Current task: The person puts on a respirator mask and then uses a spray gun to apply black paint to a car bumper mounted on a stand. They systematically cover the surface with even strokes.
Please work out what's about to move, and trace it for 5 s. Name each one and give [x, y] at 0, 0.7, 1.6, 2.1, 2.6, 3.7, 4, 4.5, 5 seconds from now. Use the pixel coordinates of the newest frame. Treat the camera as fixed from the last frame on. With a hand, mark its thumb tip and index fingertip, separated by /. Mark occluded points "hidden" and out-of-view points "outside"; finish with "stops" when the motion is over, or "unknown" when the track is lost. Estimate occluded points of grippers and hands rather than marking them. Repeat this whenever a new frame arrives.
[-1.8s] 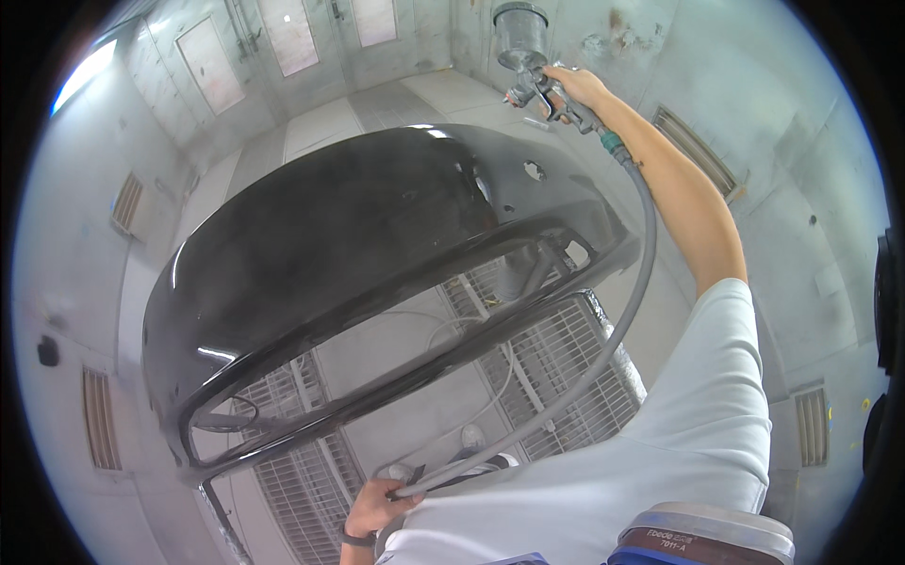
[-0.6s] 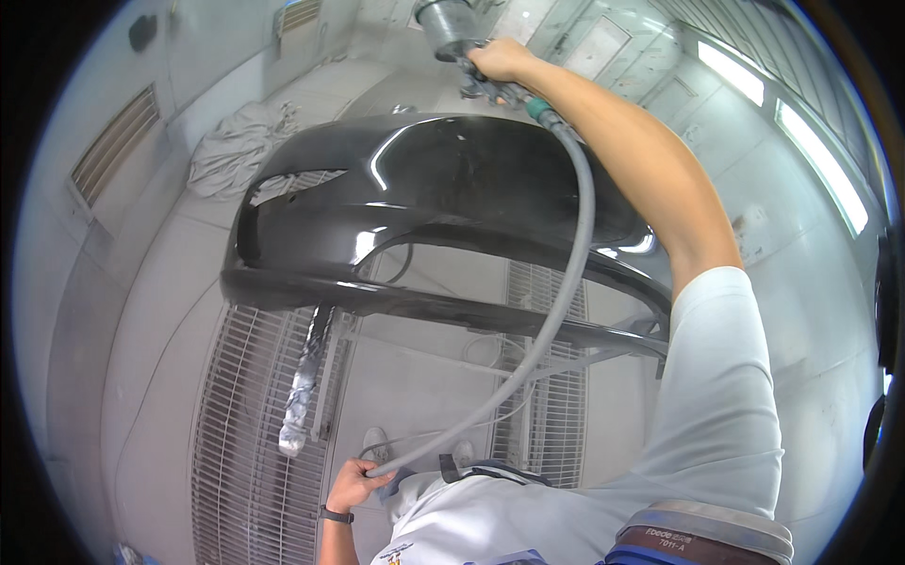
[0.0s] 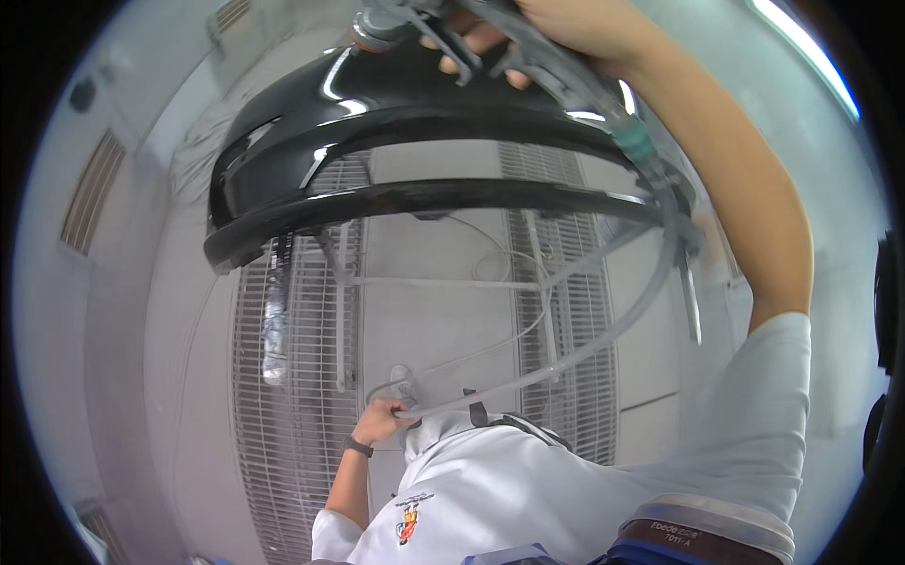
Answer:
gray spray gun with paint cup: [445, 23] [779, 438] [707, 295] [692, 277] [680, 286] [718, 252] [708, 267] [680, 271] [726, 242]
gray air hose: [594, 345] [563, 462] [550, 389] [585, 376] [588, 371] [582, 372] [600, 378] [611, 384] [632, 377]
left hand: [415, 421]/[406, 416] [459, 431]/[438, 432] [536, 459]/[528, 484] [589, 449]/[591, 472] [593, 441]/[597, 462] [567, 442]/[558, 465] [598, 435]/[592, 459] [619, 436]/[615, 461] [604, 427]/[598, 448]
right hand: outside/[447, 6] [759, 452]/[766, 435] [711, 315]/[697, 302] [699, 291]/[686, 282] [682, 298]/[672, 291] [723, 265]/[710, 261] [713, 278]/[701, 277] [685, 278]/[674, 282] [733, 250]/[720, 257]

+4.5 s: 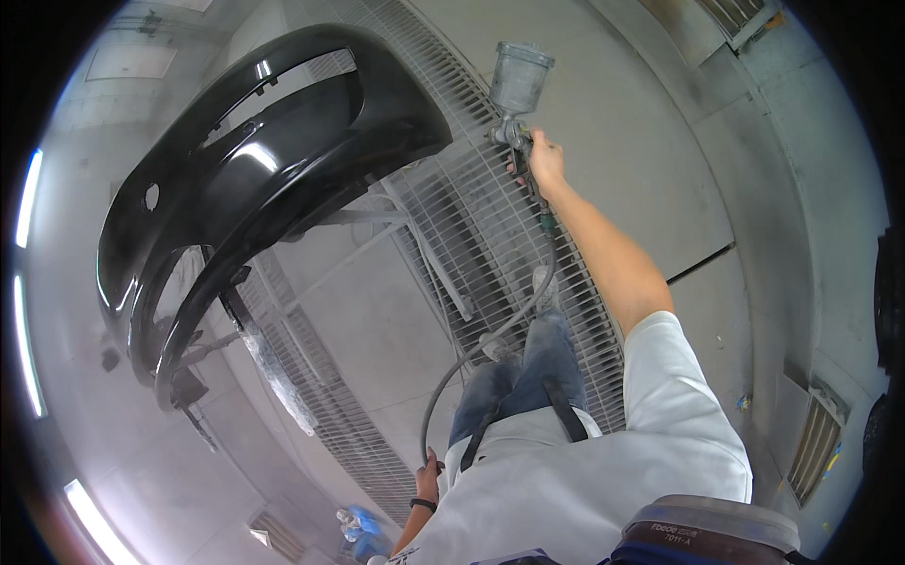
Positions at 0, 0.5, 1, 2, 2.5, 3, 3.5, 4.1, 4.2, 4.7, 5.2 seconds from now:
gray spray gun with paint cup: [513, 116] [353, 91] [120, 281] [487, 75] [497, 52] [533, 56] [493, 74] [504, 130] [499, 127] [416, 41] [404, 29]
gray air hose: [470, 353] [528, 322] [490, 280] [570, 293] [535, 257] [638, 279] [533, 224] [529, 266] [526, 270] [456, 207] [459, 184]
left hand: [433, 449]/[443, 470] [454, 419]/[465, 435] [456, 401]/[467, 411] [553, 417]/[568, 428] [545, 367]/[567, 379] [755, 406]/[749, 424] [573, 290]/[585, 306] [566, 294]/[578, 298] [563, 295]/[577, 299] [538, 280]/[551, 283] [535, 266]/[547, 269]
right hand: [532, 126]/[515, 144] [381, 89]/[400, 122] [111, 264]/[156, 269] [512, 70]/[507, 98] [524, 54]/[506, 66] [565, 49]/[544, 74] [518, 73]/[500, 90] [479, 85]/[456, 99] [477, 81]/[454, 92] [440, 49]/[412, 60] [421, 35]/[402, 45]

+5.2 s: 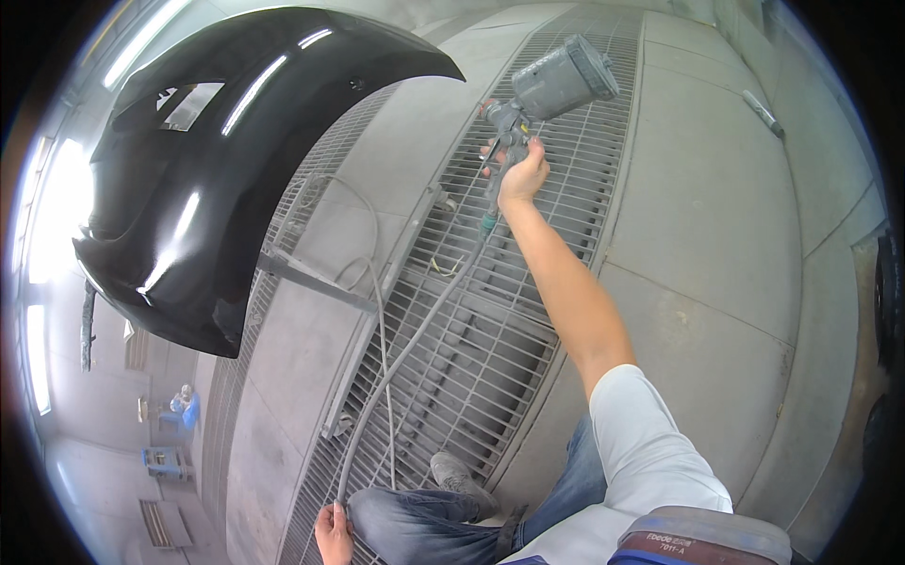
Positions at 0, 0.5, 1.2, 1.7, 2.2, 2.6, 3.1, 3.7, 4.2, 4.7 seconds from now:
gray spray gun with paint cup: [526, 110] [578, 68] [534, 74] [523, 65] [519, 31] [506, 38] [263, 386] [419, 69] outside [420, 11]
gray air hose: [402, 356] [516, 377] [606, 354] [597, 383] [626, 342] [606, 375] outside [576, 472] [625, 288] [613, 445]
left hand: [332, 502]/[344, 515] [375, 477]/[381, 489] [494, 547]/outside outside [519, 562]/outside outside outside outside [546, 525]/[568, 559] outside
right hand: [538, 138]/[507, 132] [606, 85]/[579, 98] [570, 66]/[550, 91] [555, 60]/[537, 77] [553, 19]/[535, 43] [540, 37]/[528, 53] [339, 427]/[335, 358] [487, 60]/[478, 79] outside/[490, 10] outside/[475, 22]

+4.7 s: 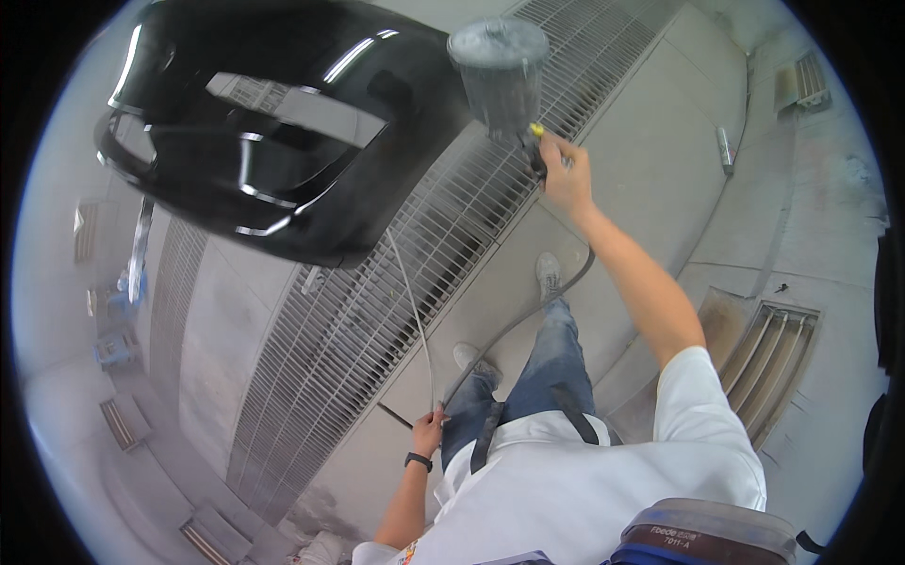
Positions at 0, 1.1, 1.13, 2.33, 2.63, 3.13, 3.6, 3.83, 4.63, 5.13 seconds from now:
gray spray gun with paint cup: [509, 113] [502, 38] [506, 31] [249, 302] [302, 207] [462, 29] outside outside [216, 222] [296, 102]
gray air hose: [515, 323] [544, 258] [549, 252] [464, 359] [479, 339] [549, 242] [566, 203] [551, 218] [500, 308] [528, 272]
left hand: [440, 406]/[445, 419] [469, 348]/[471, 369] [477, 339]/[478, 360] [432, 417]/[440, 428] [442, 401]/[452, 414] [471, 339]/[475, 357] [478, 327]/[486, 345] [460, 340]/[469, 355] [437, 406]/[448, 416] [444, 376]/[455, 390]
right hand: [539, 141]/[532, 135] [541, 46]/[525, 58] [546, 34]/[529, 47] [293, 309]/[298, 293] [342, 204]/[348, 208] [504, 26]/[501, 48] outside/[528, 7] outside/[517, 10] [237, 207]/[269, 230] [328, 89]/[346, 110]

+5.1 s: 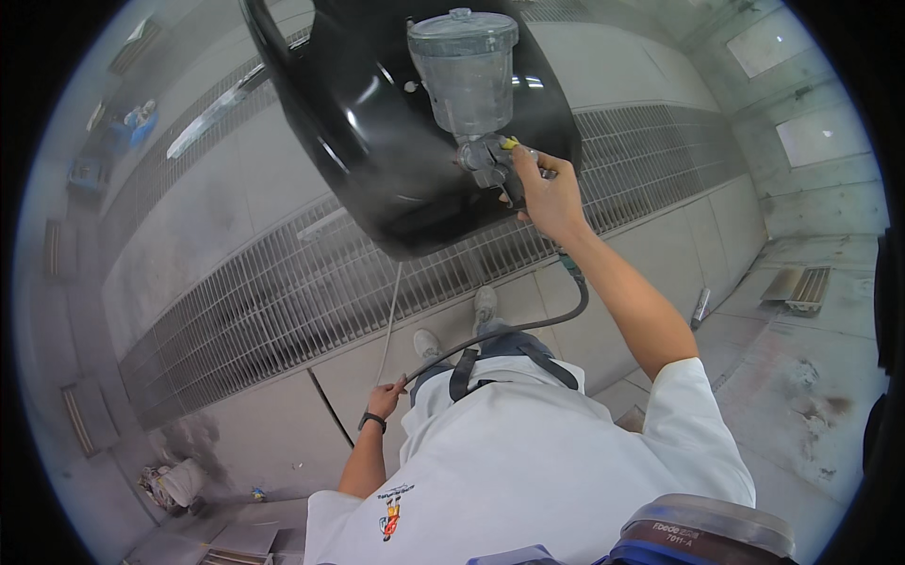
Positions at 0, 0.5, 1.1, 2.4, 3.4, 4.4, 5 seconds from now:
gray spray gun with paint cup: [478, 127] [615, 104] [619, 88] [445, 140] [655, 71] [652, 209] [622, 203]
gray air hose: [509, 329] [555, 312] [588, 320] [564, 282] [587, 300] [527, 355] [508, 373]
left hand: [403, 378]/[403, 393] [429, 349]/[423, 366] [429, 355]/[424, 371] [454, 369]/[455, 391] [428, 365]/[432, 385] [402, 383]/[400, 405] [375, 384]/[374, 403]
right hand: [514, 146]/[502, 160] [643, 124]/[623, 141] [656, 99]/[635, 119] [480, 127]/[478, 131] [682, 88]/[659, 99] [669, 234]/[646, 226] [644, 233]/[618, 231]

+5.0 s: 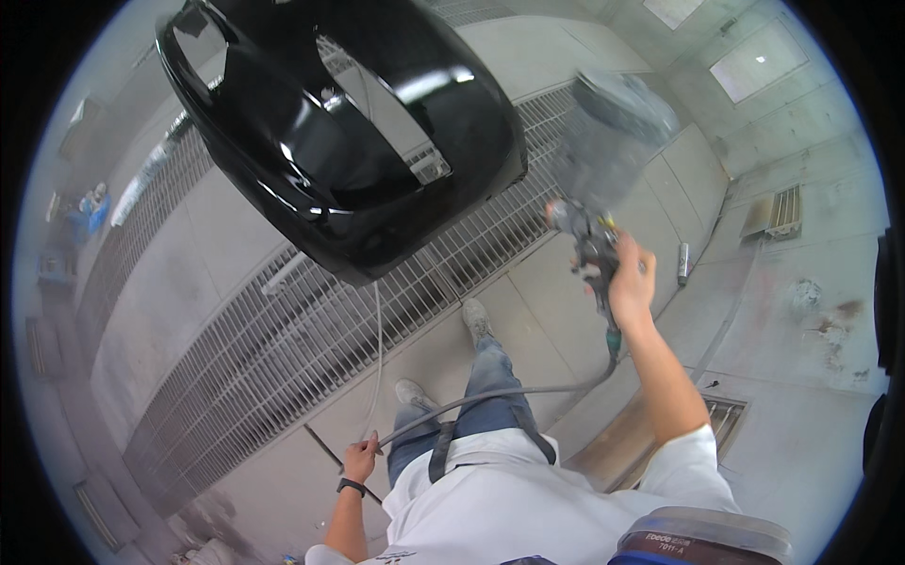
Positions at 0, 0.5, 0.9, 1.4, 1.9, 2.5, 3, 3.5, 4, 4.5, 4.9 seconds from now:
gray spray gun with paint cup: [591, 198] [464, 56] [556, 39] [458, 74] [301, 135] [463, 53] [567, 30] [512, 24] [295, 79] [350, 50] [498, 3]
gray air hose: [506, 391] [500, 328] [540, 294] [491, 355] [458, 361] [506, 329] [551, 285] [528, 318] [479, 354] [487, 336] [536, 302]
left hand: [375, 434]/[379, 452] [386, 418]/[394, 440] [410, 387]/[417, 407] [350, 419]/[360, 438] [344, 430]/[353, 449] [374, 397]/[382, 420] [403, 367]/[402, 386] [361, 394]/[368, 415] [332, 421]/[343, 439] [350, 413]/[361, 434] [374, 379]/[382, 404]
right hand: [623, 228]/[592, 230] [507, 68]/[495, 107] [584, 48]/[568, 66] [493, 88]/[487, 121] [346, 121]/[350, 162] [502, 61]/[490, 92] [601, 40]/[583, 63] [543, 30]/[537, 65] [329, 73]/[341, 123] [386, 47]/[396, 88] [537, 3]/[526, 39]

